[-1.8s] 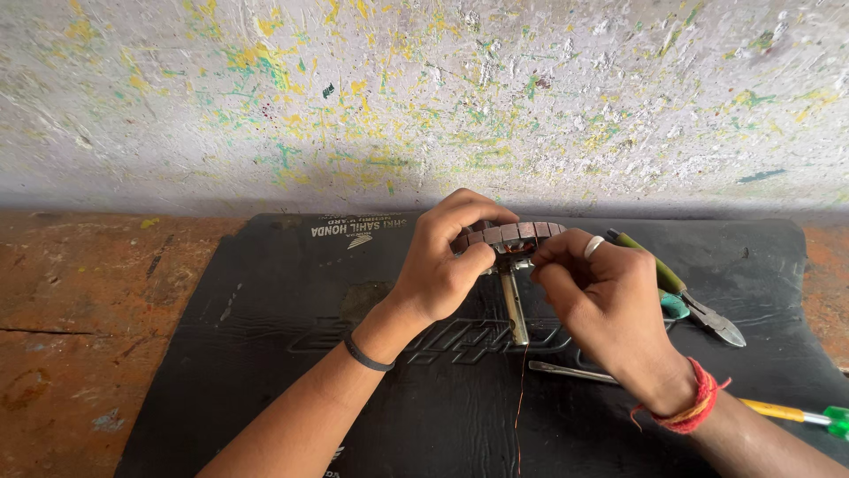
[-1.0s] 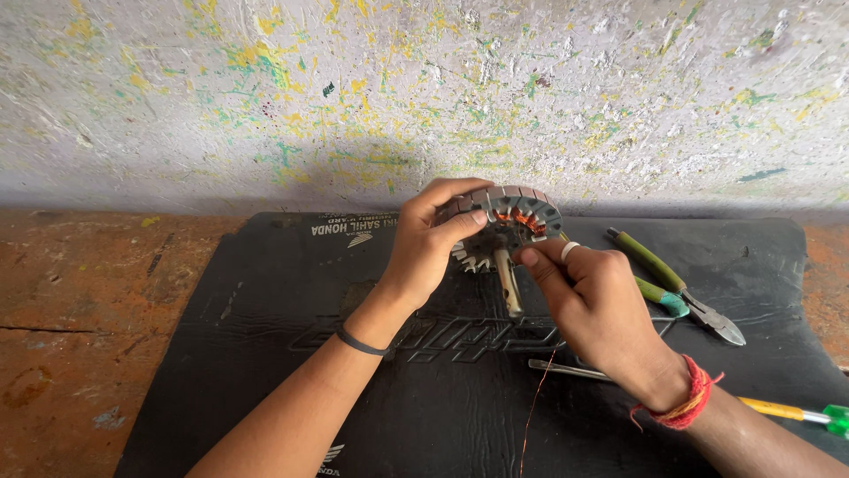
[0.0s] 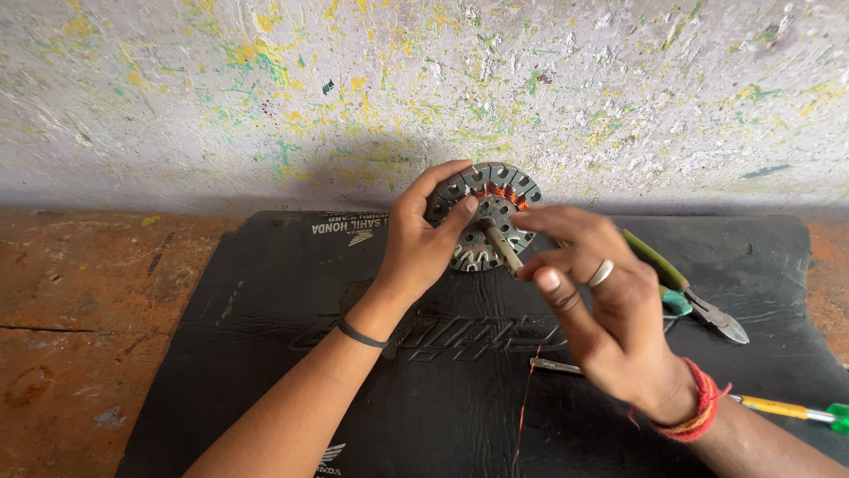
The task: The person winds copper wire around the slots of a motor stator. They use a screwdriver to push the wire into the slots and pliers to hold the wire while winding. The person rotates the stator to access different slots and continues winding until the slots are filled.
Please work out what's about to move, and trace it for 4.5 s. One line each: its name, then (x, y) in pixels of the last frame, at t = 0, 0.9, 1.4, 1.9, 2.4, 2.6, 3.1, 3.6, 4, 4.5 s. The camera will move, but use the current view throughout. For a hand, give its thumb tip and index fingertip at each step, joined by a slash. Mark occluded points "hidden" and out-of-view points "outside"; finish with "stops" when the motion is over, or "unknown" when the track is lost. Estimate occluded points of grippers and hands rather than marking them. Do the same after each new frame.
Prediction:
motor stator with shaft: (484, 218) (503, 226) (495, 225) (489, 225) (494, 221) (502, 221) (508, 222) (495, 223) (490, 220) (497, 221)
copper wire: (532, 368) (494, 391) (489, 408) (458, 354) (472, 303) (481, 316) (507, 355) (549, 377) (540, 392) (551, 368)
left hand: (478, 200)/(473, 166) (496, 213)/(494, 179) (488, 204)/(485, 165) (481, 203)/(478, 172) (474, 213)/(495, 221) (482, 215)/(509, 195) (474, 230)/(510, 220) (463, 221)/(490, 223) (455, 221)/(472, 228) (460, 230)/(473, 238)
right hand: (540, 272)/(533, 276) (494, 320)/(492, 313) (488, 341)/(486, 328) outside/(424, 458) (456, 431)/(478, 398) (488, 307)/(510, 288) (501, 280)/(509, 246) (528, 263)/(528, 243) (519, 275)/(513, 259) (526, 251)/(524, 247)

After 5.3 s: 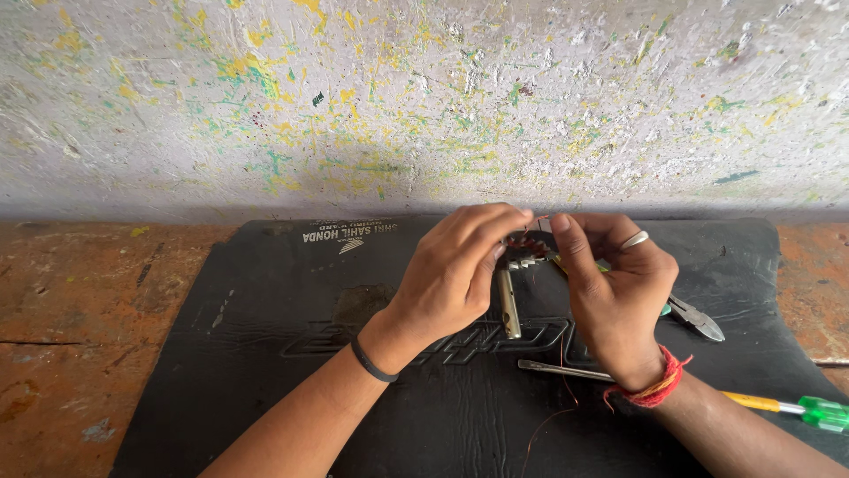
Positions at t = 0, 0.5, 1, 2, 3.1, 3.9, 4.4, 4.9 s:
motor stator with shaft: (512, 248) (512, 248) (512, 244) (513, 245) (498, 249) (498, 244) (486, 235) (496, 240)
copper wire: (564, 365) (556, 370) (556, 380) (549, 381) (553, 384) (550, 388) (549, 389) (538, 388)
left hand: (503, 244)/(527, 210) (496, 244)/(526, 203) (512, 236)/(517, 201) (510, 233)/(519, 196) (494, 256)/(501, 227) (489, 247)/(485, 224) (470, 222)/(473, 196) (496, 224)/(491, 192)
right hand: (562, 224)/(562, 223) (547, 236)/(550, 229) (536, 245)/(540, 239) (537, 241)/(534, 240) (525, 254)/(522, 252) (519, 271)/(516, 262) (509, 275)/(507, 274) (511, 276)/(505, 265)

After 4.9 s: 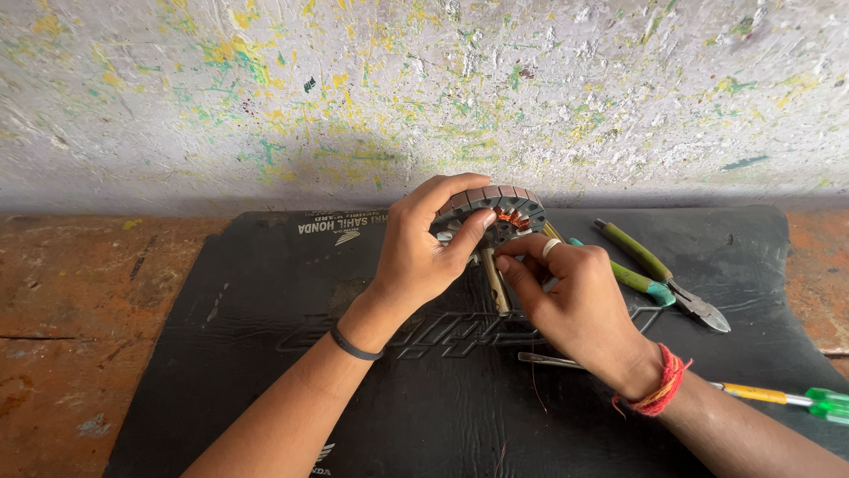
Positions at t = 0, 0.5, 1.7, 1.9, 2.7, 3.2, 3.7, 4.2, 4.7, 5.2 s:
copper wire: (535, 377) (537, 376) (539, 374) (531, 375) (536, 378) (536, 375) (554, 383) (533, 384) (543, 381) (527, 432)
left hand: (492, 212)/(487, 179) (482, 209)/(475, 176) (482, 219)/(488, 191) (487, 224)/(493, 196) (481, 216)/(491, 197) (491, 220)/(485, 197) (487, 214)/(479, 191) (485, 221)/(495, 184) (486, 219)/(492, 183) (479, 218)/(484, 178)
right hand: (508, 265)/(501, 254) (514, 259)/(509, 250) (507, 246)/(516, 222) (502, 246)/(506, 224) (513, 240)/(509, 224) (511, 242)/(513, 225) (527, 247)/(526, 244) (507, 266)/(507, 265) (512, 265)/(514, 266) (516, 262)/(511, 269)

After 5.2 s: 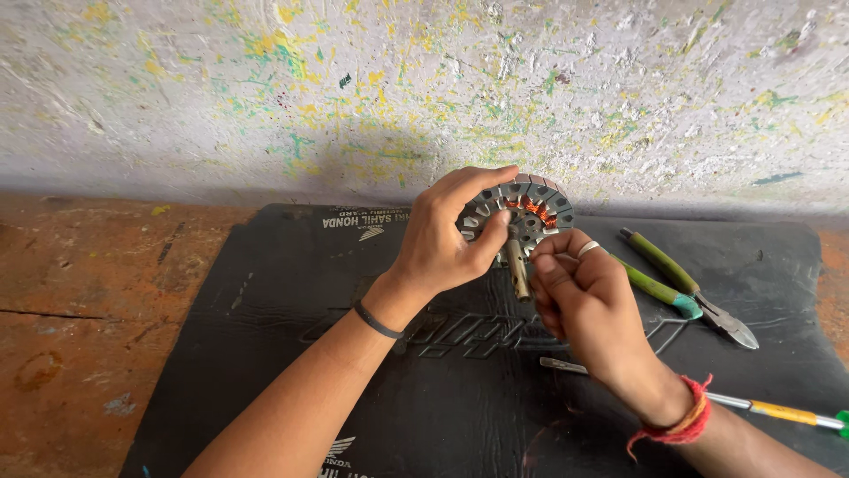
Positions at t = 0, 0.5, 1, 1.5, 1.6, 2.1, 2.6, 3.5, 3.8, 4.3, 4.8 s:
copper wire: (547, 428) (545, 417) (455, 357) (451, 348) (448, 359) (569, 311) (563, 298) (549, 315) (552, 314) (566, 349) (578, 363)
left hand: (507, 212)/(515, 172) (503, 199)/(497, 172) (496, 203)/(490, 175) (479, 184)/(498, 161) (475, 186)/(503, 161) (483, 206)/(512, 208) (501, 204)/(523, 174) (485, 192)/(481, 162) (483, 193)/(488, 177) (487, 201)/(489, 191) (491, 190)/(483, 162)
right hand: (541, 258)/(536, 265) (520, 301)/(525, 306) (465, 430)/(489, 418) (496, 218)/(539, 246) (495, 221)/(528, 231) (538, 201)/(530, 211) (527, 163)/(535, 167) (525, 215)/(533, 205) (526, 203)/(525, 202) (527, 224)/(522, 220) (551, 256)/(561, 261)

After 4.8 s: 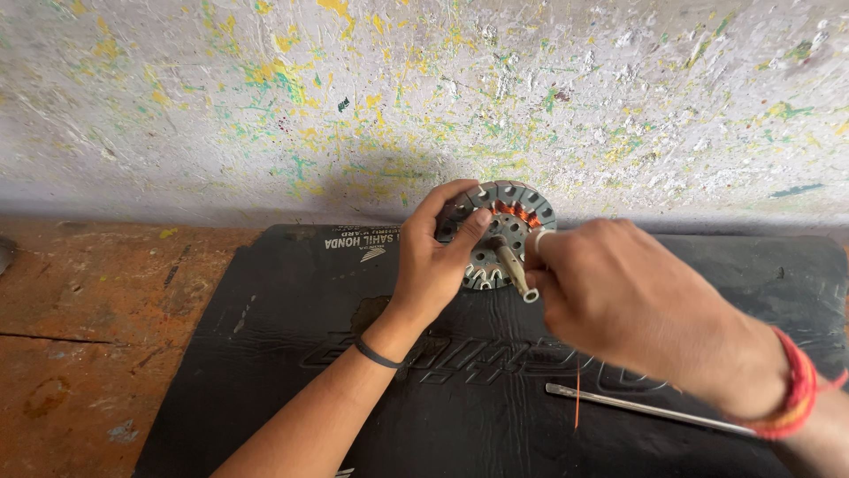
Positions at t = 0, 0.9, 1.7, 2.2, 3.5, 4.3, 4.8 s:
copper wire: (578, 392) (441, 361) (451, 369) (451, 375) (456, 376) (456, 348) (529, 344)
small yellow tester screwdriver: (600, 299) (600, 299) (559, 169) (546, 192) (594, 245) (600, 269) (605, 290)
left hand: (488, 214)/(480, 186) (492, 225)/(491, 196) (505, 228)/(502, 191) (506, 232)/(505, 198) (504, 225)/(495, 196) (481, 234)/(507, 233) (494, 227)/(501, 193)
right hand: (548, 281)/(559, 286) (567, 243)/(588, 235) (563, 153)/(604, 127) (552, 186)/(571, 156) (594, 253)/(602, 252) (509, 301)/(509, 287) (534, 183)/(543, 175)

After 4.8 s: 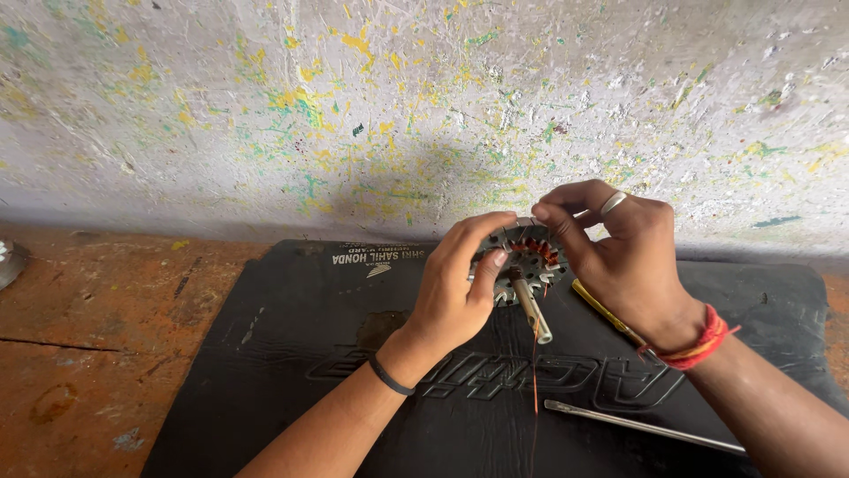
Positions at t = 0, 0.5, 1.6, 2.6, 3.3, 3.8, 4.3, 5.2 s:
motor stator with shaft: (517, 262) (516, 267) (512, 266) (511, 267) (497, 255) (510, 257) (506, 264) (501, 261)
copper wire: (535, 365) (542, 362) (543, 367) (539, 369) (558, 404) (508, 450) (475, 377) (475, 413)
small yellow tester screwdriver: (605, 312) (605, 312) (605, 312) (605, 312) (605, 312) (605, 312) (605, 312) (586, 260)
left hand: (502, 249)/(509, 217) (504, 257)/(516, 215) (499, 247)/(506, 229) (484, 235)/(517, 229) (474, 227)/(477, 220) (504, 245)/(497, 215) (504, 251)/(498, 221) (473, 230)/(479, 210)
right hand: (541, 209)/(549, 201) (550, 209)/(559, 205) (535, 246)/(543, 248) (540, 259)/(552, 262) (545, 294)/(554, 296) (500, 387)/(487, 367) outside/(442, 470) (592, 268)/(606, 271)

